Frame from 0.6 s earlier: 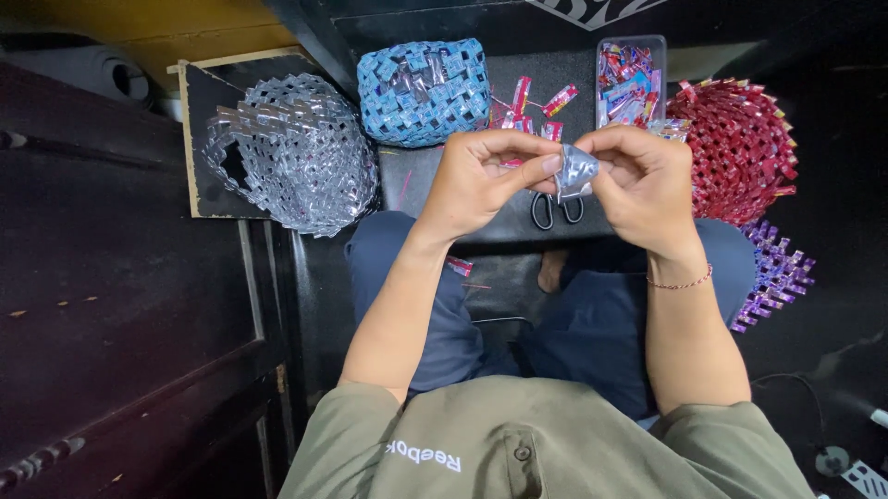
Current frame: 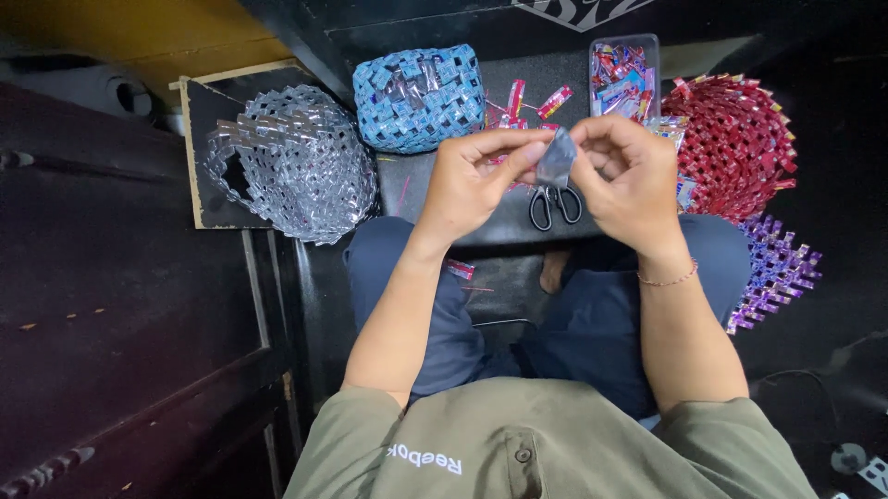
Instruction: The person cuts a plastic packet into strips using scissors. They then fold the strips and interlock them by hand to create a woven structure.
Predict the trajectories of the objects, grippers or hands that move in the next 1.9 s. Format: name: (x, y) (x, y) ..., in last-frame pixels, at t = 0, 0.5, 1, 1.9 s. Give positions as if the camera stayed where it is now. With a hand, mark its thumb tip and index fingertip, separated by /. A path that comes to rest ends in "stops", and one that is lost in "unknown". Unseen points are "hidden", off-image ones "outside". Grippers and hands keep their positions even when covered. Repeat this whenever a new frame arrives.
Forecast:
silver plastic wrapper piece: (556, 157) (570, 125) (549, 133) (549, 145)
left hand: (539, 153)/(546, 136) (566, 160)/(553, 119) (532, 144)/(534, 116) (529, 151)/(541, 131)
right hand: (565, 147)/(568, 140) (582, 120)/(594, 120) (578, 119)/(576, 115) (580, 127)/(576, 138)

